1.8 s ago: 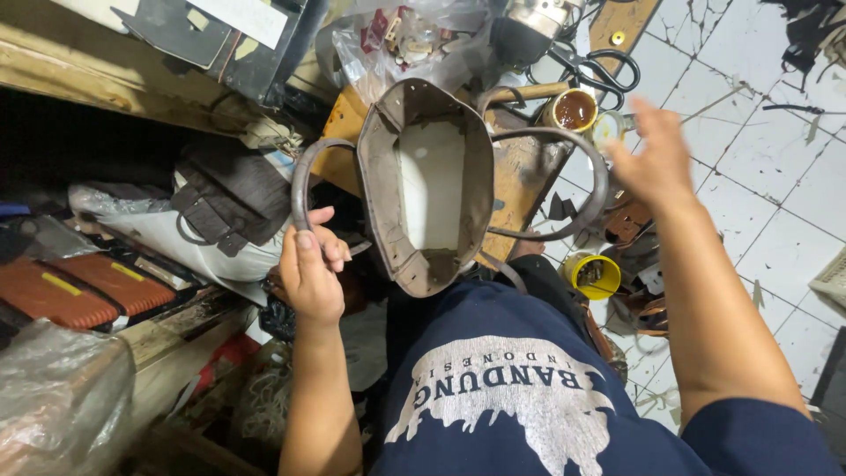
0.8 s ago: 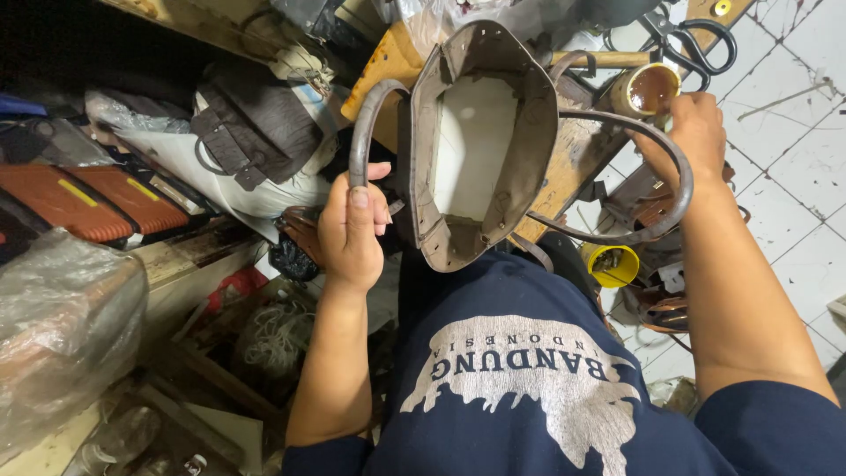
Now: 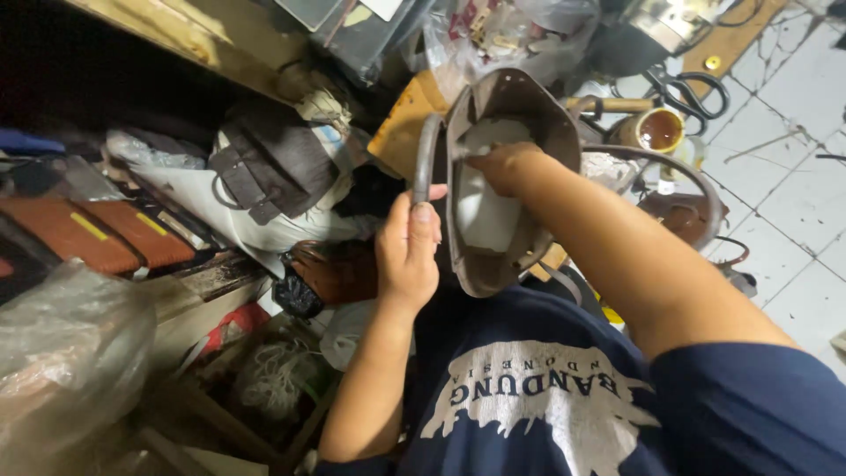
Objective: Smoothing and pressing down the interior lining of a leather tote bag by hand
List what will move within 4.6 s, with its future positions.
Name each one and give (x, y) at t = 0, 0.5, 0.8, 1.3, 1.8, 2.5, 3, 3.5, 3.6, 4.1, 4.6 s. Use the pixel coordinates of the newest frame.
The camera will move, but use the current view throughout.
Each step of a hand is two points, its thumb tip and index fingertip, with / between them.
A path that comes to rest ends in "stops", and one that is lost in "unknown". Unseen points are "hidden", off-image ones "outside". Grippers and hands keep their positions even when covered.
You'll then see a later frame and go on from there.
gray-brown leather tote bag: (505, 180) (495, 160) (501, 159) (505, 163) (509, 179) (503, 188) (506, 187) (507, 184) stops
left hand: (419, 206)/(442, 192) (404, 194)/(427, 181) (405, 195)/(428, 182) (410, 198)/(433, 185) (452, 232)/(420, 198) (453, 253)/(438, 217) (454, 258)/(438, 220) (453, 257)/(435, 220) (447, 258)/(433, 219) (446, 256)/(432, 217) (433, 256)/(422, 217)
right hand: (497, 177)/(465, 160) (489, 152)/(489, 144) (487, 143)/(463, 122) (479, 162)/(462, 154) (480, 197)/(461, 183) (742, 131)/(739, 114) (634, 162)/(652, 131) (649, 180)/(666, 155) (656, 156)/(677, 151) (503, 206)/(485, 182) (487, 186)/(463, 172)

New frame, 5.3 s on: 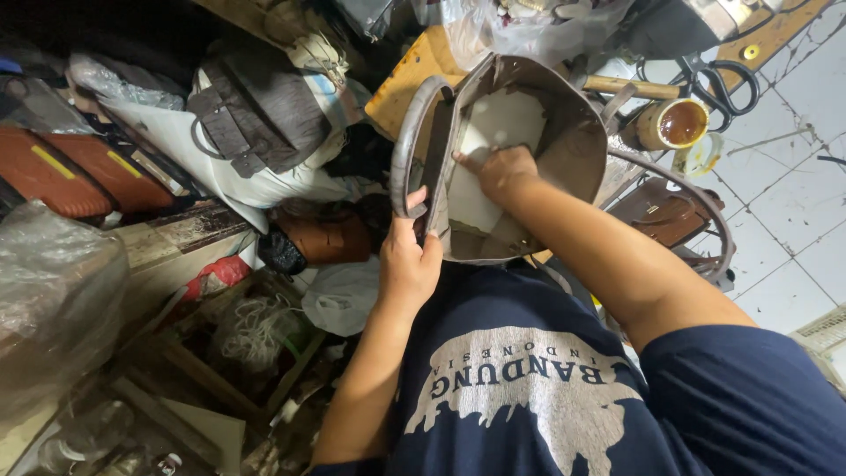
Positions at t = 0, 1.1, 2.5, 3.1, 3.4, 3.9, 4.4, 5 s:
gray-brown leather tote bag: (520, 159) (517, 163) (504, 160) (506, 156) (503, 150) stops
left hand: (431, 233)/(422, 188) (430, 232)/(422, 187) (434, 188)/(430, 169) (414, 187)/(413, 169) (412, 184)/(414, 165) (408, 180)/(408, 164) stops
right hand: (486, 169)/(461, 157) (491, 167)/(474, 148) (648, 166)/(676, 135) (657, 175)/(681, 167) (651, 152)/(675, 130) (482, 178)/(446, 153) (475, 165)/(456, 141) (471, 171)/(450, 148)

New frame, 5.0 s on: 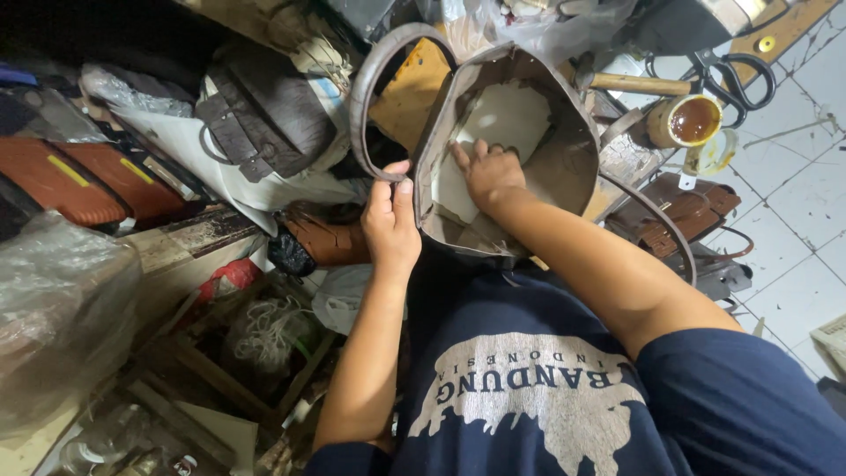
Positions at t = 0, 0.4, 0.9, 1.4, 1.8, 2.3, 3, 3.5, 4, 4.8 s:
left hand: (404, 182)/(405, 167) (406, 181)/(407, 165) (406, 183)/(407, 167) (411, 180)/(412, 165) (417, 188)/(413, 165) (437, 215)/(395, 173) (417, 213)/(395, 183) (416, 207)/(399, 177) (404, 205)/(389, 176) (424, 192)/(415, 173)
right hand: (475, 170)/(454, 147) (462, 186)/(440, 170) (470, 179)/(447, 157) (505, 201)/(503, 194) (732, 148)/(747, 110) (662, 160)/(697, 116) (691, 147)/(714, 141) (480, 197)/(466, 187) (466, 176)/(443, 153) (482, 213)/(466, 200)

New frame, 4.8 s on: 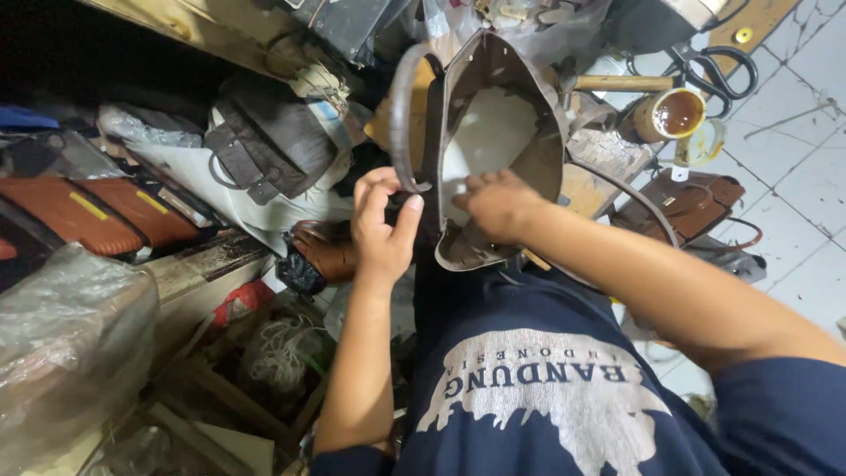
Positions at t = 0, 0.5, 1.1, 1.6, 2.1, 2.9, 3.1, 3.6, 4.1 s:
gray-brown leather tote bag: (496, 151) (516, 168) (518, 188) (519, 187) (509, 184) (472, 195) (477, 185) (487, 175) (508, 176)
left hand: (415, 198)/(405, 181) (421, 201)/(431, 188) (414, 228)/(424, 214) (412, 229)/(423, 215) (417, 226)/(427, 210) (394, 219)/(410, 203) (396, 214)/(410, 200) (404, 209)/(419, 195) (422, 211)/(436, 197)
right hand: (477, 216)/(461, 206) (674, 200)/(726, 116) (682, 147)/(708, 105) (659, 152)/(692, 104) (739, 98)/(762, 99) (540, 146)/(508, 114) (530, 129)/(531, 101) (492, 132)/(524, 103) (518, 174)/(506, 165)

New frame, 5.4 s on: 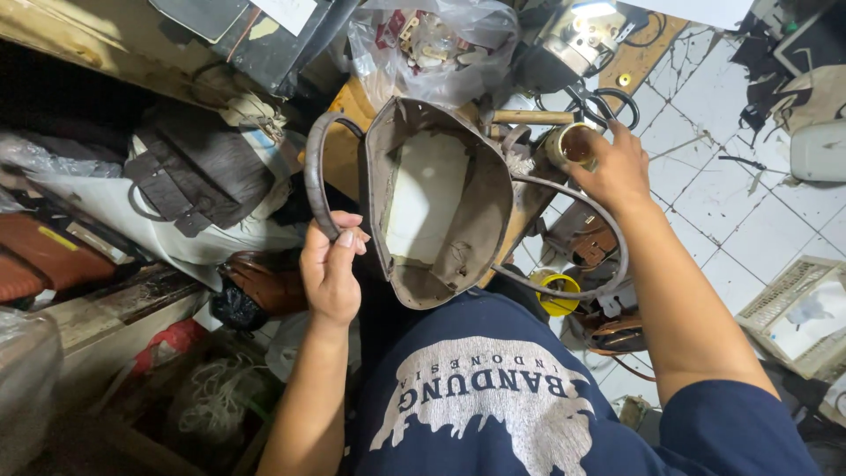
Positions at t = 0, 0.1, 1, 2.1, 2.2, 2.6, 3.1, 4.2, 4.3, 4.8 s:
gray-brown leather tote bag: (436, 202) (436, 203) (416, 204) (416, 206) (418, 204) (422, 200) (436, 204) (440, 207) (440, 205) (441, 197)
left hand: (346, 236)/(357, 222) (347, 235)/(357, 223) (352, 238)/(364, 225) (333, 241)/(346, 226) (335, 238)/(349, 224) (340, 238)/(352, 222) (379, 257)/(360, 227) (370, 248)/(368, 233) (370, 247)/(367, 232) (372, 244)/(375, 230)
right hand: (566, 167)/(583, 133) (574, 174)/(588, 138) (428, 226)/(417, 210) (443, 215)/(421, 211) (442, 221)/(420, 220) (437, 226)/(421, 222) (473, 219)/(457, 208) (569, 172)/(586, 140) (575, 180)/(590, 154) (590, 143)/(613, 126)

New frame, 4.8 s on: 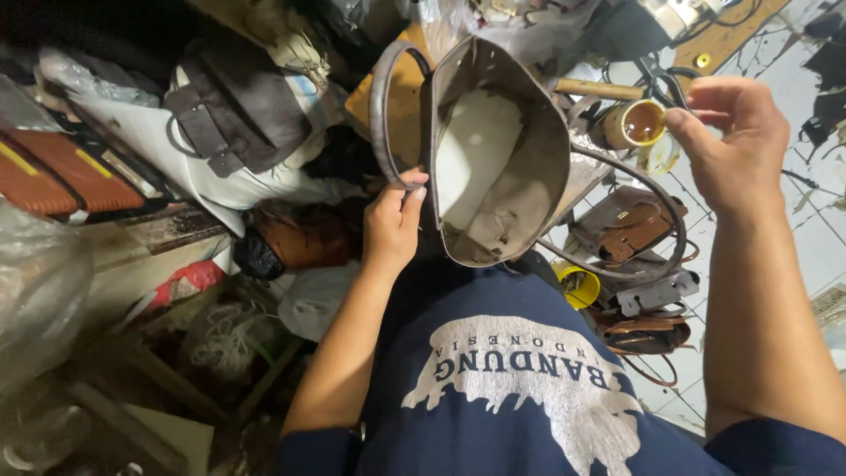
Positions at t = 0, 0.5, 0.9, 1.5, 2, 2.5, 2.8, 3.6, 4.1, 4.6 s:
gray-brown leather tote bag: (497, 151) (491, 145) (490, 141) (494, 135) (488, 139) (496, 157) (507, 173) (526, 140) (531, 132) (535, 130)
left hand: (418, 191)/(424, 177) (409, 186)/(415, 175) (407, 188)/(414, 179) (416, 187)/(423, 179) (417, 188)/(425, 182) (398, 200)/(391, 173) (385, 203)/(390, 166) (465, 293)/(491, 267) (472, 285)/(495, 276) (475, 283)/(499, 270)
right hand: (670, 109)/(699, 93) (469, 195)/(467, 196) (471, 202)/(462, 192) (462, 209)/(449, 207) (459, 216)/(454, 217) (636, 188)/(658, 125) (649, 233)/(711, 136) (591, 62)/outside (684, 144)/(695, 125) (627, 146)/(646, 127)

